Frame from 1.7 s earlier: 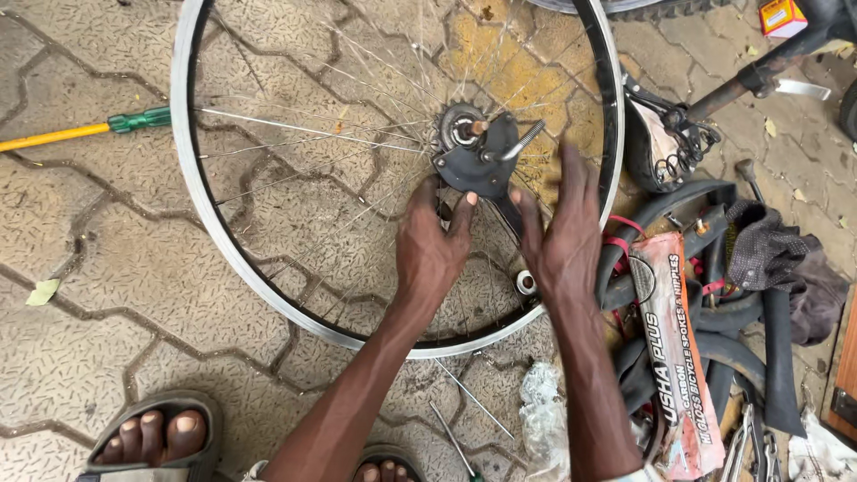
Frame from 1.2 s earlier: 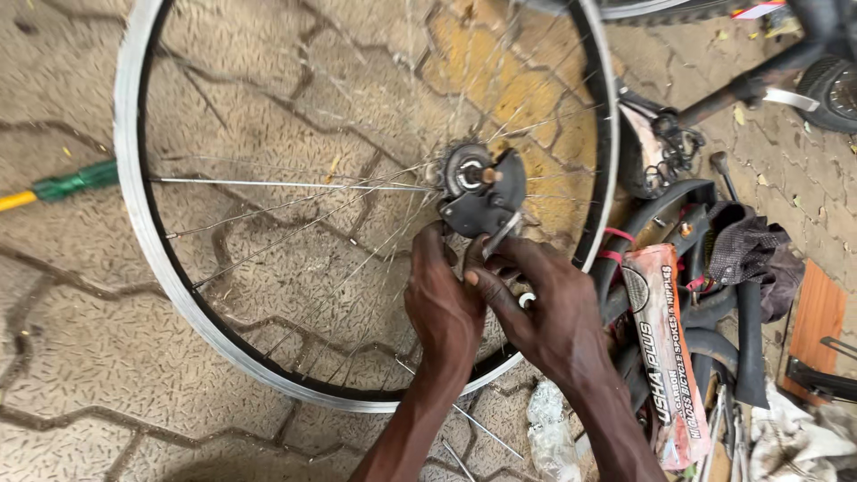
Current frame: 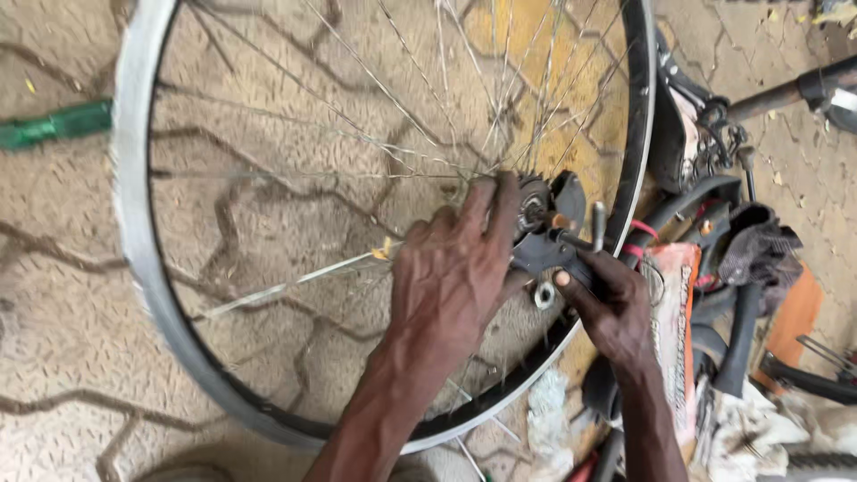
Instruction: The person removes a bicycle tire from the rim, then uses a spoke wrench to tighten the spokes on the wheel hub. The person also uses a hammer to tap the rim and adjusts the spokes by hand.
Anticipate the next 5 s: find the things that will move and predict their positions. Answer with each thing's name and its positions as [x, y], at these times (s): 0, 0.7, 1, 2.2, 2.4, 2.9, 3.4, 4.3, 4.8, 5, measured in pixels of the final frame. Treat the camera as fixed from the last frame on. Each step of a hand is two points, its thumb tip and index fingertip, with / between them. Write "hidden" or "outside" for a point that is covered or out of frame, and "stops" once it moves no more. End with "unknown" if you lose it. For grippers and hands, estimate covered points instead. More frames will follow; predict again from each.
spoked bicycle wheel without tire: [408, 181] [424, 184] [426, 185] [429, 170] [432, 173] [444, 163] [441, 171] [452, 171] [457, 159] [457, 160]
black freewheel remover wrench: [552, 244] [573, 232] [570, 229] [552, 216] [550, 218] [555, 221] [549, 217] [567, 215] [545, 265] [538, 256]
left hand: [524, 277]/[501, 166] [516, 233]/[524, 162] [540, 251]/[535, 145] [537, 198]/[531, 120] [550, 235]/[533, 121] [543, 172]/[553, 95] [484, 187]/[518, 123] [491, 197]/[537, 130] [507, 233]/[535, 117] [504, 237]/[529, 116]
right hand: [557, 274]/[565, 253] [572, 256]/[583, 235] [563, 252]/[585, 219] [616, 222]/[621, 223] [629, 223]/[612, 210] [599, 230]/[602, 227] [545, 234]/[567, 216] [548, 235]/[570, 200] [548, 299]/[551, 289] [548, 287]/[551, 281]

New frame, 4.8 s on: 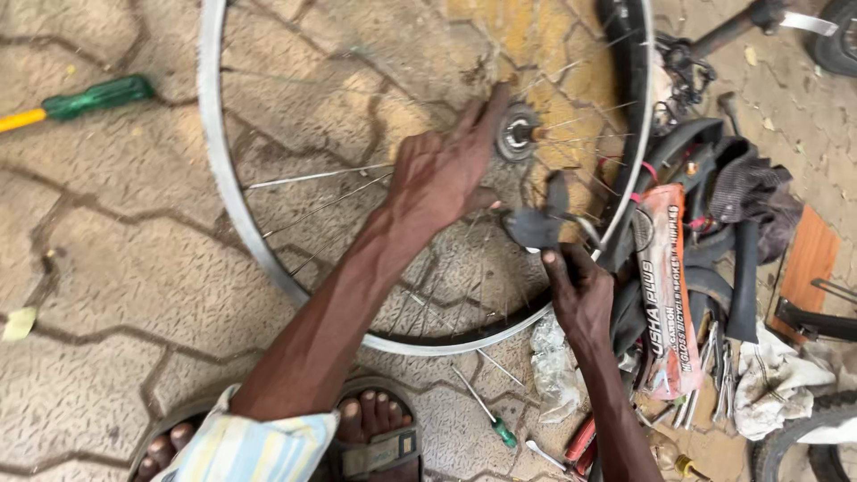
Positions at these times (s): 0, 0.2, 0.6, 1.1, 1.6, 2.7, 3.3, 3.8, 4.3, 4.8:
spoked bicycle wheel without tire: [439, 120] [440, 121] [436, 124] [442, 126] [446, 131] [446, 133] [442, 129] [442, 127] [448, 132] [456, 137]
black freewheel remover wrench: [540, 222] [533, 216] [540, 189] [543, 175] [546, 170] [548, 170] [542, 163] [544, 165] [554, 169] [562, 169]
left hand: [495, 187]/[504, 70] [492, 191]/[499, 71] [493, 208]/[499, 82] [499, 200]/[504, 85] [513, 204]/[508, 86] [530, 197]/[510, 80] [530, 181]/[510, 77] [529, 187]/[507, 72] [533, 184]/[510, 83] [541, 191]/[520, 89]
right hand: [544, 253]/[549, 247] [543, 242]/[548, 240] [545, 225]/[558, 205] [553, 208]/[569, 188] [558, 201]/[570, 176] [558, 200]/[573, 172] [572, 168]/[583, 153] [559, 191]/[570, 195] [566, 191]/[574, 211] [623, 104]/[623, 119]

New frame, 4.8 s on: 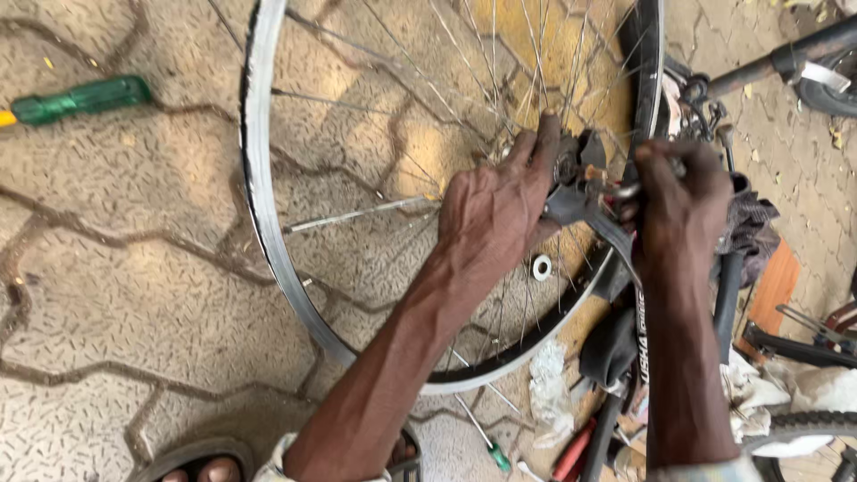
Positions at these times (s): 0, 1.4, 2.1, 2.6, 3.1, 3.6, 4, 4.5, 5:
spoked bicycle wheel without tire: [469, 154] [464, 153] [465, 153] [468, 152] [470, 156] [473, 158] [476, 160] [476, 160] [490, 162]
black freewheel remover wrench: [576, 198] [560, 217] [568, 203] [574, 199] [587, 188] [594, 194] [610, 198] [609, 203] [617, 199]
left hand: [551, 217]/[542, 113] [542, 254]/[533, 115] [547, 236]/[533, 112] [559, 236]/[533, 111] [567, 215]/[545, 107] [529, 176]/[548, 111] [525, 187]/[559, 114] [533, 201]/[558, 125] [548, 201]/[566, 119]
right hand: [646, 140]/[641, 154] [550, 249]/[556, 265] [584, 240]/[594, 210] [580, 234]/[592, 223] [590, 218]/[611, 184] [581, 236]/[614, 192] [615, 219]/[623, 193] [614, 214]/[620, 177] [616, 227]/[625, 196]

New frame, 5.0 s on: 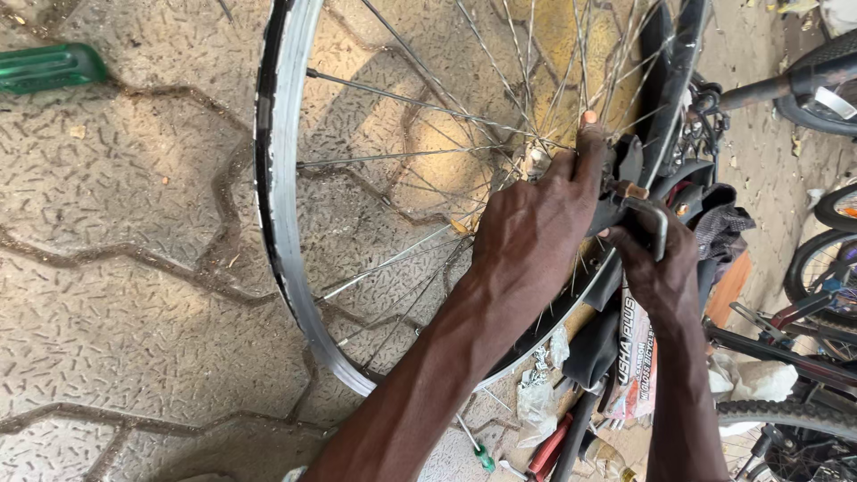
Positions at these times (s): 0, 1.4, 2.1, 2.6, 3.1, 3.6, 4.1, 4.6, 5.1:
spoked bicycle wheel without tire: [495, 161] [492, 156] [497, 153] [491, 150] [475, 131] [481, 122] [517, 151] [475, 116] [458, 111]
black freewheel remover wrench: [613, 204] [614, 196] [620, 196] [608, 225] [582, 239] [540, 251] [552, 253] [553, 242] [536, 201]
left hand: [552, 207]/[582, 124] [557, 172]/[572, 131] [551, 194]/[573, 131] [541, 191]/[572, 123] [528, 203]/[520, 133] [504, 123]/[497, 142] [512, 93]/[535, 40] [468, 146]/[422, 155] [477, 209]/[461, 205]
right hand: [610, 232]/[621, 201] [693, 175]/[703, 136] [676, 253]/[643, 179] [605, 244]/[622, 217] [568, 279]/[570, 259] [531, 289]/[537, 268] [540, 293]/[547, 272] [543, 280]/[547, 258] [538, 242]/[551, 218]

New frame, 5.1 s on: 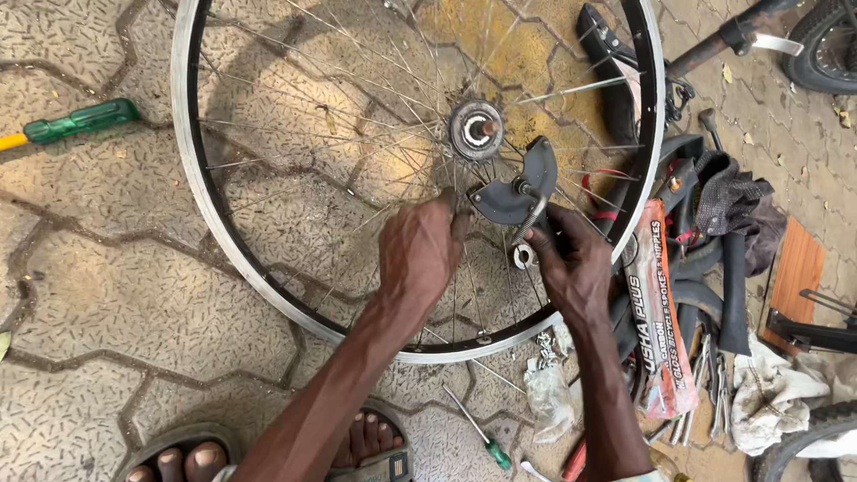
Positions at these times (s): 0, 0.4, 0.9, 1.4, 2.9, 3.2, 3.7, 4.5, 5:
spoked bicycle wheel without tire: [428, 127] [430, 136] [451, 141] [453, 143] [485, 150] [484, 147] [475, 146] [469, 150] [466, 150]
black freewheel remover wrench: [518, 195] [514, 179] [545, 163] [557, 159] [578, 165] [583, 164] [571, 163] [572, 161] [566, 164]
left hand: [460, 208]/[450, 209] [416, 155]/[440, 88] [461, 154]/[473, 133] [488, 139]/[494, 138] [536, 169]/[524, 123] [549, 198]/[516, 127] [541, 197]/[507, 120] stops
right hand: [526, 231]/[538, 210] [530, 213]/[534, 190] [575, 164]/[570, 164] [568, 148]/[574, 156] [612, 181]/[620, 186] [644, 109]/[642, 138] [615, 109]/[631, 104] [609, 165]/[627, 221] [626, 201]/[614, 139]

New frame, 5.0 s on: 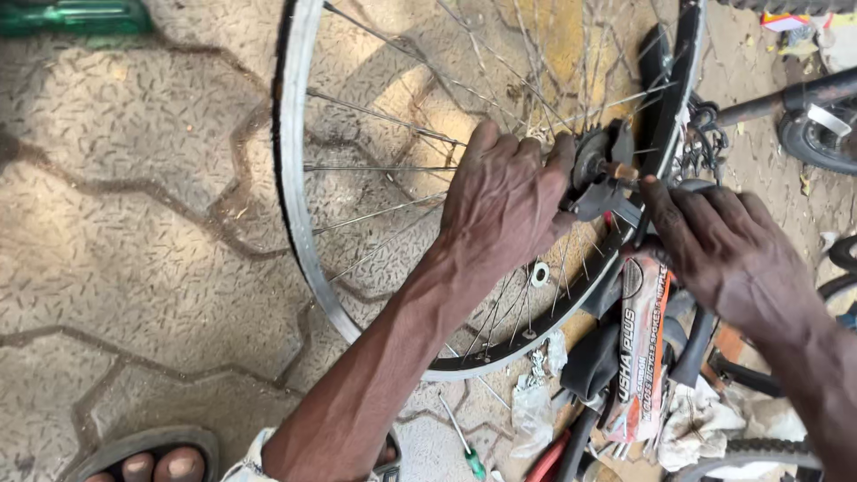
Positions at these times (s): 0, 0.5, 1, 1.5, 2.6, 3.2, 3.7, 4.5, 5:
spoked bicycle wheel without tire: [502, 150] [493, 144] [482, 136] [473, 122] [429, 122] hidden hidden outside outside
black freewheel remover wrench: [603, 190] [596, 186] [585, 187] [564, 180] [490, 176] outside [670, 20] outside [761, 127]
black-handled hammer: [578, 442] [578, 442] [578, 442] [578, 442] [578, 442] [572, 454] [568, 464] [583, 378] [566, 332]
left hand: [573, 217]/[551, 129] [578, 217]/[551, 130] [556, 207]/[538, 128] [543, 202]/[535, 136] unknown
right hand: [649, 239]/[658, 177] [679, 119]/[651, 158] [600, 183]/[646, 165] [604, 159]/[592, 201] [501, 218]/[529, 218] [533, 104]/[531, 85] [526, 375]/[543, 367] [505, 376]/[535, 373] [494, 358]/[524, 318]

